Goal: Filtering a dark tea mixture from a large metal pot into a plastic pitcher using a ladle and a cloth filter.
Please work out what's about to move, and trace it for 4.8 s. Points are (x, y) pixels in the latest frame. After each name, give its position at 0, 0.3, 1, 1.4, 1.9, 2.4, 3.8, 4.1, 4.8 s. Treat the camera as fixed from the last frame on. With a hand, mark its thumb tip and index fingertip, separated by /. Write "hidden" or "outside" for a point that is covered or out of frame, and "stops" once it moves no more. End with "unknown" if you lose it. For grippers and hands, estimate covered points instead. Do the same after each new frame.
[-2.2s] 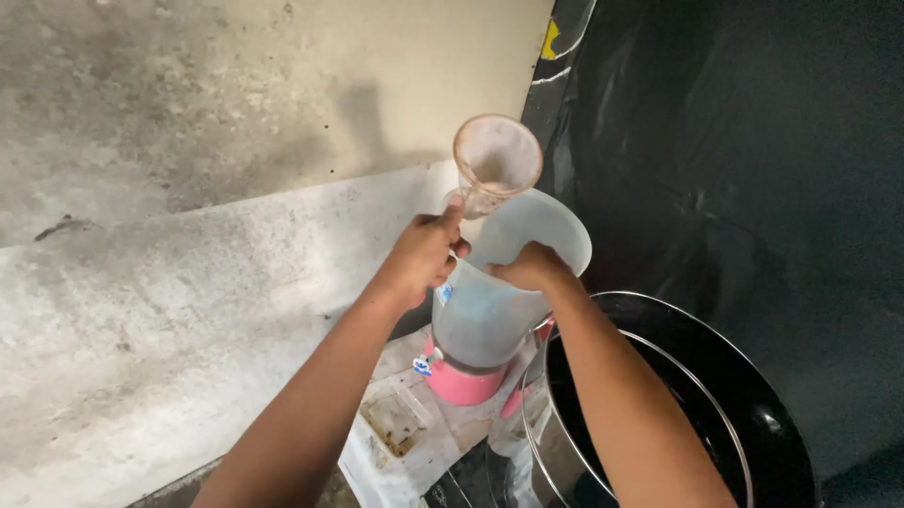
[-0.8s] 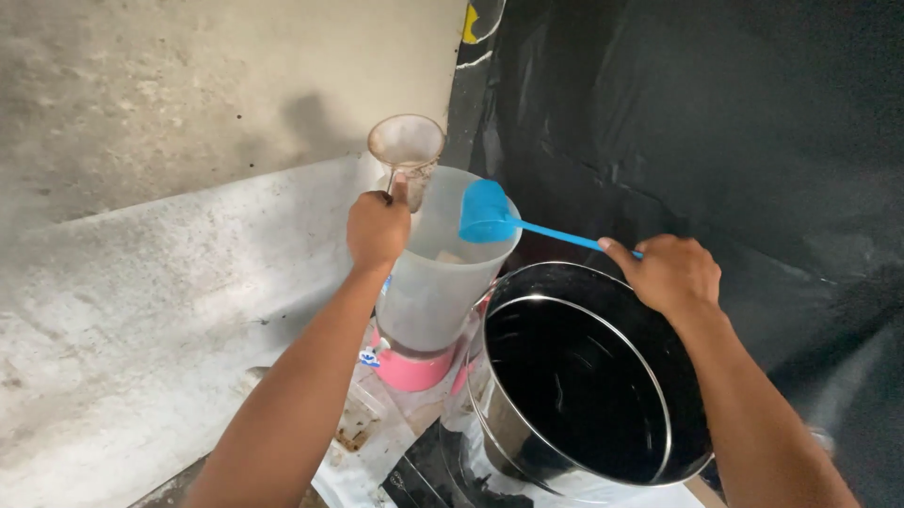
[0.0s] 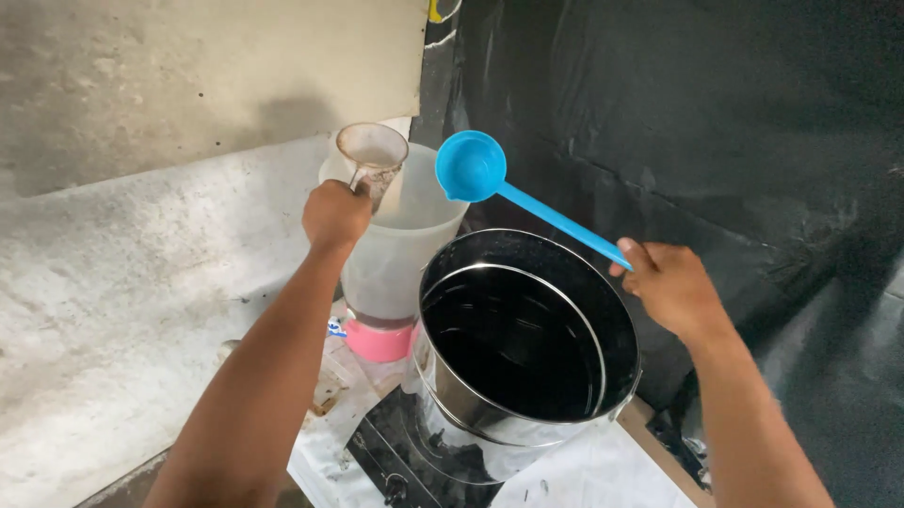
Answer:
cloth filter with wire handle: (373, 157) (378, 158) (392, 181) (399, 200) (404, 201) (407, 200) (410, 192) (411, 198) (403, 203)
blue plastic ladle: (499, 185) (547, 268) (512, 319) (508, 322) (513, 327) (506, 335) (543, 279) (538, 230) (465, 156)
left hand: (360, 184)/(354, 209) (358, 171)/(346, 212) (365, 208)/(348, 232) (370, 211)/(350, 236) (374, 208)/(354, 234) (381, 212)/(356, 235) (374, 201)/(346, 232) (372, 203)/(354, 227) (368, 209)/(362, 217)
right hand: (620, 244)/(620, 286) (699, 320)/(694, 355) (610, 353)/(595, 339) (607, 355)/(582, 333) (596, 358)/(602, 369) (577, 345)/(582, 353) (660, 281)/(675, 314) (660, 225)/(676, 254) (534, 166)/(552, 183)

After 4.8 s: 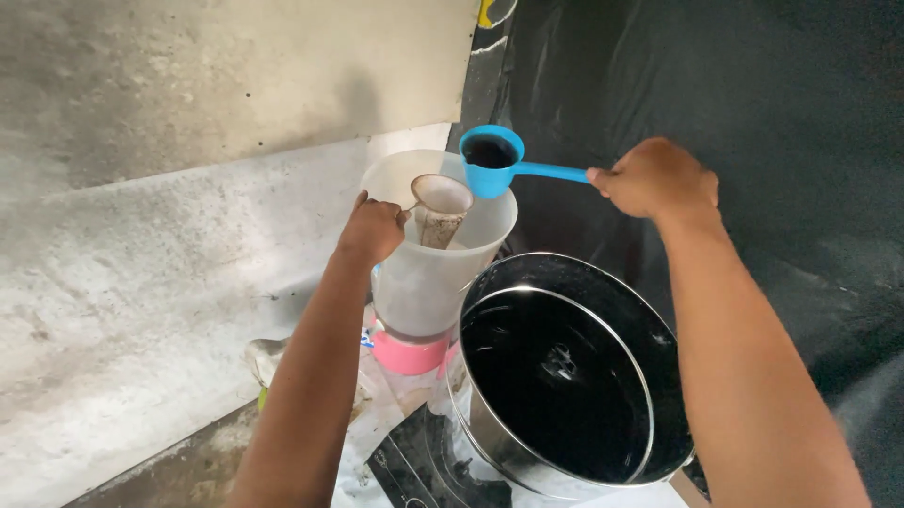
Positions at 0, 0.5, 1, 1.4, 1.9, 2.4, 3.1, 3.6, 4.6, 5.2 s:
blue plastic ladle: (514, 167) (488, 184) (482, 186) (485, 176) (485, 172) (478, 167) (559, 205) (579, 343) (543, 352) (548, 354)
left hand: (404, 214)/(396, 221) (404, 220)/(397, 229) (406, 217)/(396, 231) (406, 217)/(395, 232) (403, 215)/(392, 230) (402, 212)/(391, 228) (400, 208)/(387, 231) (398, 205)/(381, 232) (398, 207)/(387, 226) (400, 206)/(387, 221)
right hand: (591, 181)/(609, 200) (539, 200)/(567, 206) (529, 207)/(556, 217) (540, 206)/(562, 210) (546, 211)/(564, 209) (548, 211)/(559, 199) (693, 257)/(707, 288) (700, 388)/(701, 392) (621, 387)/(623, 392) (653, 374)/(663, 394)

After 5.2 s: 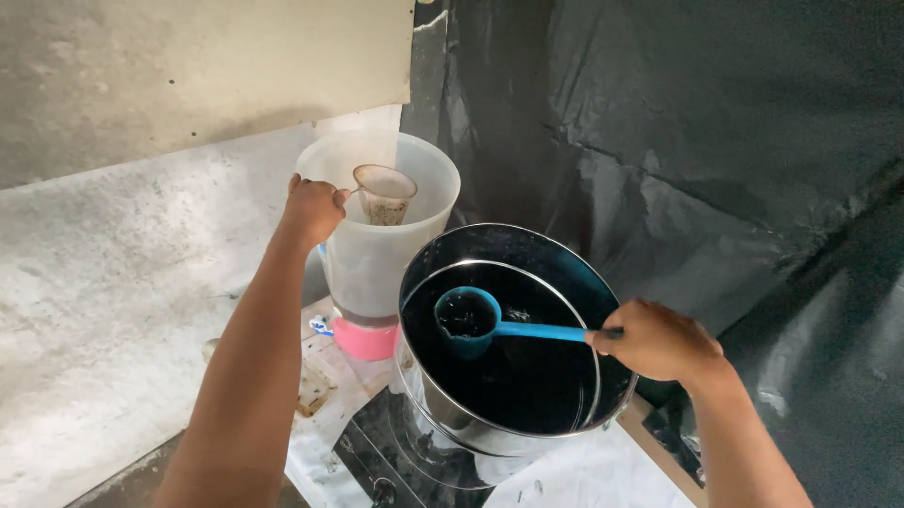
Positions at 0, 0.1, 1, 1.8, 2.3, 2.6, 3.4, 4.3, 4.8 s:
blue plastic ladle: (497, 327) (501, 325) (521, 269) (451, 140) (423, 138) (420, 146) (419, 149) (412, 142) (406, 152)
right hand: (595, 337)/(607, 356) (599, 332)/(612, 346) (649, 284)/(663, 318) (540, 136)/(557, 159) (494, 145)/(523, 158) (481, 159)/(510, 163) (485, 168)/(508, 171) (485, 174)/(497, 168) (487, 184)/(494, 177)

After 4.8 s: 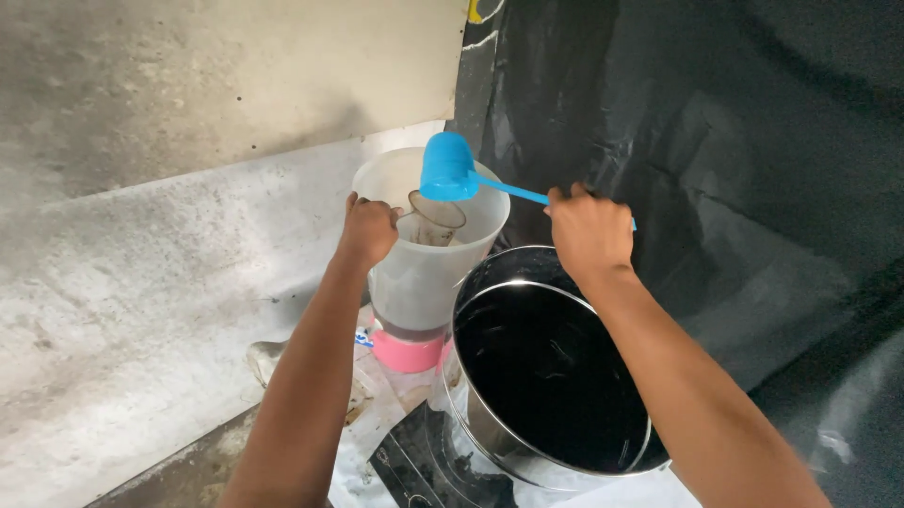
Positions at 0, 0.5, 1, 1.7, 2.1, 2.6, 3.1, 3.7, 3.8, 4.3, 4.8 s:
blue plastic ladle: (473, 178) (513, 156) (578, 287) (564, 340) (561, 345) (549, 363) (548, 353) (584, 315) (588, 309) (592, 276) (539, 175)
right hand: (552, 211)/(560, 206) (600, 217)/(607, 214) (724, 342)/(731, 366) (645, 377)/(651, 369) (634, 377)/(641, 371) (618, 382)/(629, 380) (641, 372)/(657, 383) (703, 359)/(713, 367) (712, 352)/(723, 382) (726, 304)/(757, 321) (641, 184)/(675, 201)

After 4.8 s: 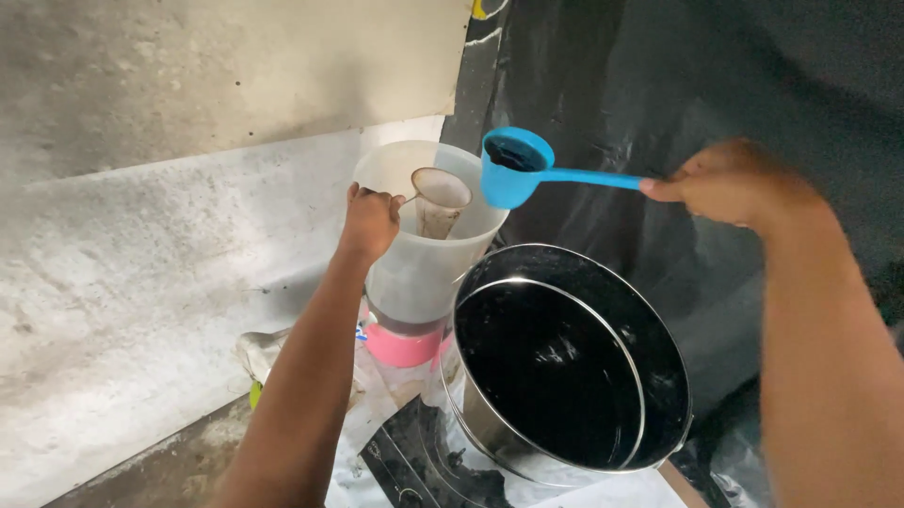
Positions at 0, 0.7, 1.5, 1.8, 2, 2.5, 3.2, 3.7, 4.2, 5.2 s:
cloth filter with wire handle: (439, 200) (432, 206) (430, 208) (431, 206) (429, 209) (427, 209) (430, 200) (431, 169) (431, 148) (430, 144)
blue plastic ladle: (541, 174) (482, 166) (479, 170) (483, 165) (482, 163) (468, 160) (505, 162) (522, 153) (534, 177) (508, 203)
left hand: (399, 198)/(391, 218) (403, 199)/(390, 218) (400, 199)/(387, 216) (394, 198)/(382, 215) (393, 200)/(380, 215) (390, 200)/(376, 216) (390, 194)/(380, 214) (386, 162)/(385, 192) (375, 140)/(382, 174) (374, 153)/(380, 183)
right hand: (643, 186)/(675, 205) (545, 182)/(587, 148) (541, 200)/(570, 150) (550, 205)/(575, 160) (551, 207)/(574, 167) (543, 208)/(558, 198) (564, 232)/(579, 237) (574, 233)/(576, 252) (589, 254)/(585, 283) (565, 271)/(556, 288)

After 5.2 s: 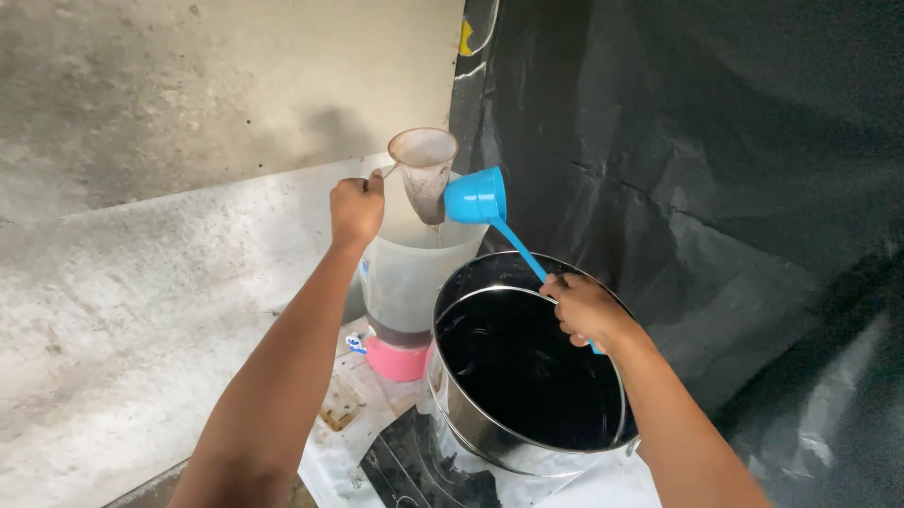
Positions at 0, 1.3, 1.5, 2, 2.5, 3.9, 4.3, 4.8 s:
cloth filter with wire handle: (424, 168) (414, 145) (414, 143) (415, 147) (409, 150) (403, 173) (409, 167) (412, 169)
blue plastic ladle: (494, 217) (452, 231) (448, 231) (414, 229) (413, 222) (442, 222) (442, 217) (447, 213)
left hand: (373, 178)/(379, 205) (372, 152)/(377, 182) (372, 151)/(376, 181) (375, 148)/(381, 179) (373, 152)/(378, 183) (370, 185)/(373, 207) (375, 178)/(377, 203) (378, 181)/(383, 206)
right hand: (550, 277)/(543, 294) (518, 284)/(527, 287) (510, 282)/(520, 276) (482, 265)/(496, 269) (478, 254)/(475, 259) (504, 245)/(502, 251) (512, 244)/(508, 247) (518, 240)/(514, 245)

